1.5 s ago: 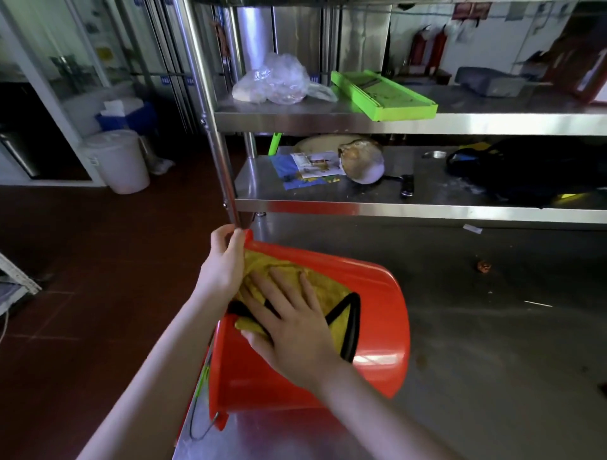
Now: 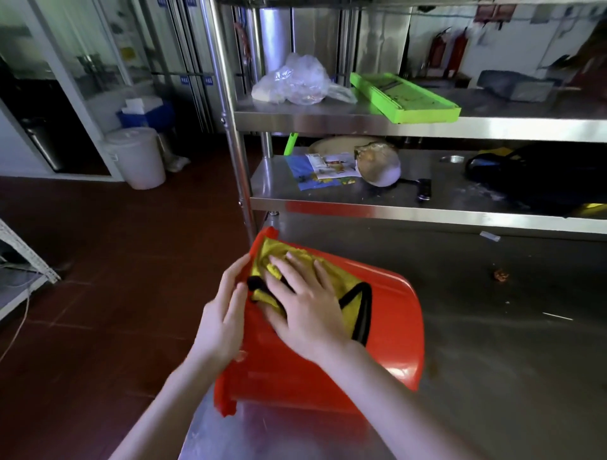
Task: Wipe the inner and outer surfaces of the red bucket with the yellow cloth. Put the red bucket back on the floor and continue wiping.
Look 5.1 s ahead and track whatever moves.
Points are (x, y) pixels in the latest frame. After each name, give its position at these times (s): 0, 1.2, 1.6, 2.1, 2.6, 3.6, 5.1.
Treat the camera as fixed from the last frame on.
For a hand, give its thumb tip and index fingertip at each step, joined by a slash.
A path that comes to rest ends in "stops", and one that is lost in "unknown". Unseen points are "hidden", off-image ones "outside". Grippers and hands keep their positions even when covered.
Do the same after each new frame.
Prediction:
red plastic bucket: (321, 330) (314, 323) (309, 327) (309, 314) (299, 304) (284, 288) (194, 307)
yellow cloth with black trim: (313, 289) (395, 309) (310, 291) (380, 303) (364, 282) (355, 322) (314, 443)
left hand: (242, 279)/(251, 255) (241, 302)/(243, 272) (250, 250)/(242, 215) (237, 291)/(239, 261) (231, 297)/(231, 263) (237, 290)/(213, 229) (108, 329)/(73, 310)
right hand: (263, 300)/(266, 273) (370, 258)/(380, 257) (256, 305)/(259, 273) (365, 265)/(373, 260) (332, 252)/(341, 253) (363, 345)/(345, 321) (222, 280)/(259, 250)

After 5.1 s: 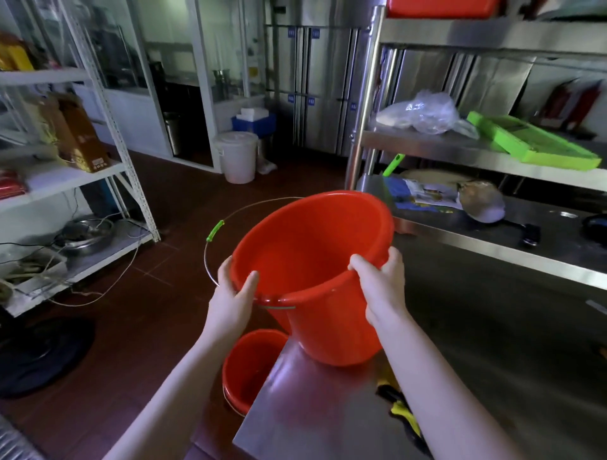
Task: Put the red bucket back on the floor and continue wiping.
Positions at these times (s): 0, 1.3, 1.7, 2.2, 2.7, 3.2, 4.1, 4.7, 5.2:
red plastic bucket: (315, 275) (213, 252) (228, 262) (241, 287) (252, 296) (294, 289) stops
red plastic bucket with dark specks: (252, 368) (252, 368) (252, 368) (252, 368) (252, 368) (258, 348) (207, 294) (65, 285) (296, 319)
left hand: (256, 271)/(234, 251) (169, 282)/(168, 277) (192, 281)/(187, 275) (213, 298)/(211, 291) (224, 307)/(224, 300) (229, 357)/(230, 355) (177, 306)/(178, 294) (110, 245)/(114, 229) (231, 265)/(238, 251)
right hand: (350, 258)/(378, 244) (236, 261)/(246, 252) (255, 269)/(258, 267) (259, 304)/(271, 301) (269, 313)/(280, 310) (292, 356)/(301, 348) (263, 315)/(271, 309) (267, 268)/(278, 260) (403, 277)/(408, 267)

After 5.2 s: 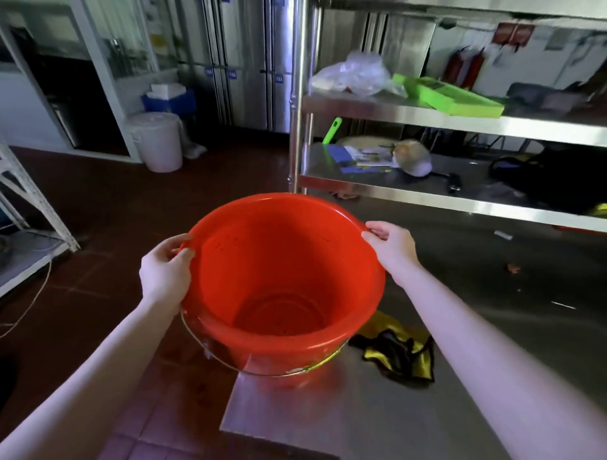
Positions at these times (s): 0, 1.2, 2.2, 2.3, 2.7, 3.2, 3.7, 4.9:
red plastic bucket with dark specks: (283, 283) (358, 250) (377, 246) (374, 247) (372, 243) (387, 247) (388, 252) (384, 246)
yellow cloth with black trim: (396, 347) (461, 318) (444, 270) (448, 246) (427, 276) (453, 271) (462, 261) (433, 290)
left hand: (187, 250)/(192, 234) (310, 237)/(311, 231) (356, 249)/(334, 263) (362, 266)/(335, 262) (366, 266)/(334, 268) (348, 229)/(335, 247) (368, 242)/(347, 262) (370, 260)/(361, 286)
right hand: (364, 231)/(365, 222) (467, 292)/(471, 285) (439, 246)/(444, 259) (447, 238)/(451, 250) (393, 262)/(399, 275) (425, 257)/(424, 274) (462, 253)/(464, 269) (411, 273)/(413, 287)

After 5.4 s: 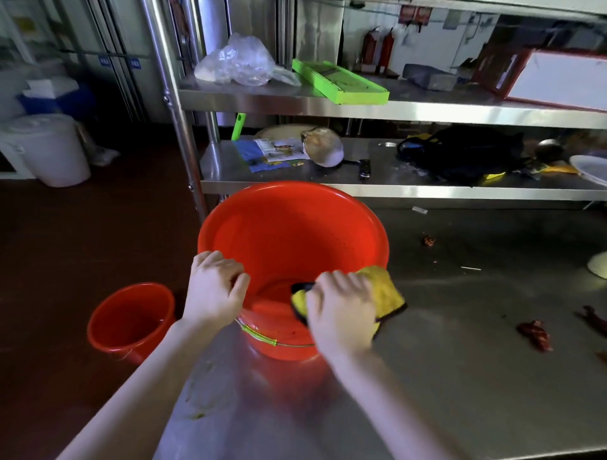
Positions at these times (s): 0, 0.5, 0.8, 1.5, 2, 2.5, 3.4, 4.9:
red plastic bucket with dark specks: (292, 266) (274, 269) (276, 264) (275, 264) (278, 266) (282, 268) (292, 271) (307, 266)
yellow cloth with black trim: (356, 294) (341, 276) (313, 317) (312, 308) (342, 277) (358, 265) (369, 263) (370, 290)
left hand: (239, 271)/(228, 292) (209, 261)/(197, 283) (241, 288)/(240, 321) (223, 280)/(214, 306) (229, 258)/(222, 286) (243, 270)/(230, 301) (255, 274)/(238, 296) (256, 276)/(243, 295)
right hand: (320, 285)/(323, 298) (338, 259)/(343, 275) (271, 294)/(279, 311) (270, 296)/(281, 309) (325, 266)/(327, 283) (358, 255)/(364, 269) (364, 253)/(370, 265) (362, 264)/(367, 280)

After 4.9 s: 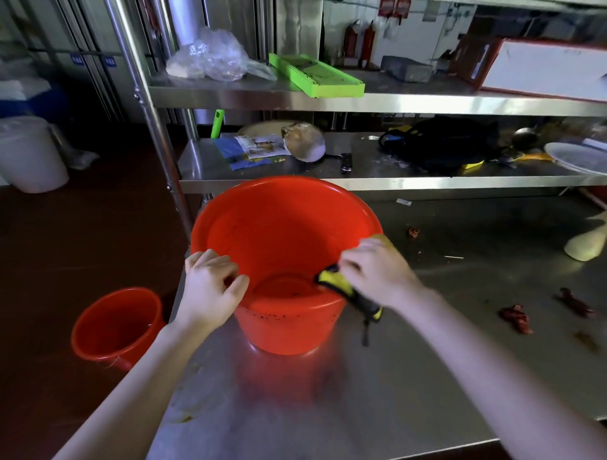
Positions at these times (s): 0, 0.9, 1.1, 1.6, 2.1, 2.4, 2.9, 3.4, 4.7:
red plastic bucket with dark specks: (286, 262) (289, 257) (295, 255) (268, 260) (258, 279) (255, 282) (253, 268) (229, 253) (292, 256)
yellow cloth with black trim: (351, 283) (361, 260) (355, 279) (312, 329) (296, 344) (296, 353) (266, 346) (257, 307) (300, 285)
left hand: (235, 275)/(223, 294) (249, 264)/(237, 290) (246, 257)/(239, 280) (181, 287)/(161, 245) (191, 335)/(193, 319) (196, 347)/(196, 329) (219, 349)/(204, 333) (216, 346)/(203, 337) (266, 338)/(259, 338)
right hand: (342, 257)/(348, 273) (362, 244)/(365, 258) (327, 266)/(331, 282) (255, 334)/(272, 338) (292, 382)/(284, 365) (292, 392)/(285, 372) (238, 359)/(240, 336) (230, 297)/(235, 281) (278, 274)/(282, 261)

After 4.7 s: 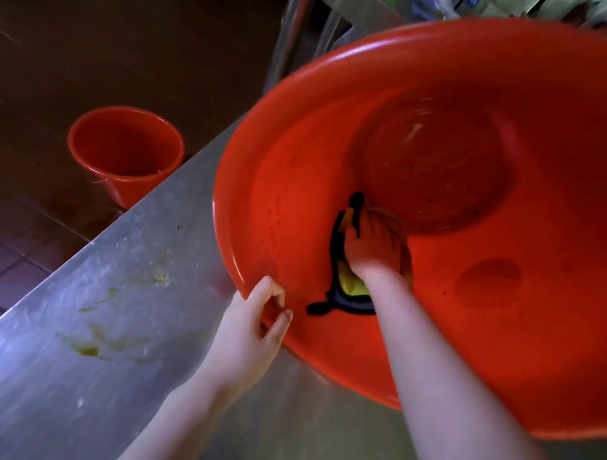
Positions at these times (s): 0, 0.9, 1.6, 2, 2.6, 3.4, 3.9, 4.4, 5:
red plastic bucket with dark specks: (427, 223) (444, 235) (408, 194) (410, 203) (402, 207) (423, 214) (420, 224) (423, 226) (440, 240)
yellow cloth with black trim: (368, 264) (372, 266) (328, 314) (350, 280) (353, 264) (376, 327) (347, 296) (315, 337) (370, 269)
left hand: (287, 313)/(280, 308) (258, 221)/(298, 159) (247, 279)/(250, 227) (255, 287)/(256, 236) (269, 304)/(269, 257) (242, 275)/(262, 218) (257, 296)/(268, 247) (265, 301)/(278, 255) (261, 229)/(295, 172)
right hand: (351, 228)/(365, 214) (354, 231)/(364, 214) (301, 274)/(305, 243) (323, 241)/(331, 219) (330, 227)/(336, 207) (341, 284)/(364, 252) (325, 254)/(340, 230) (279, 305)/(291, 267) (357, 231)/(369, 215)

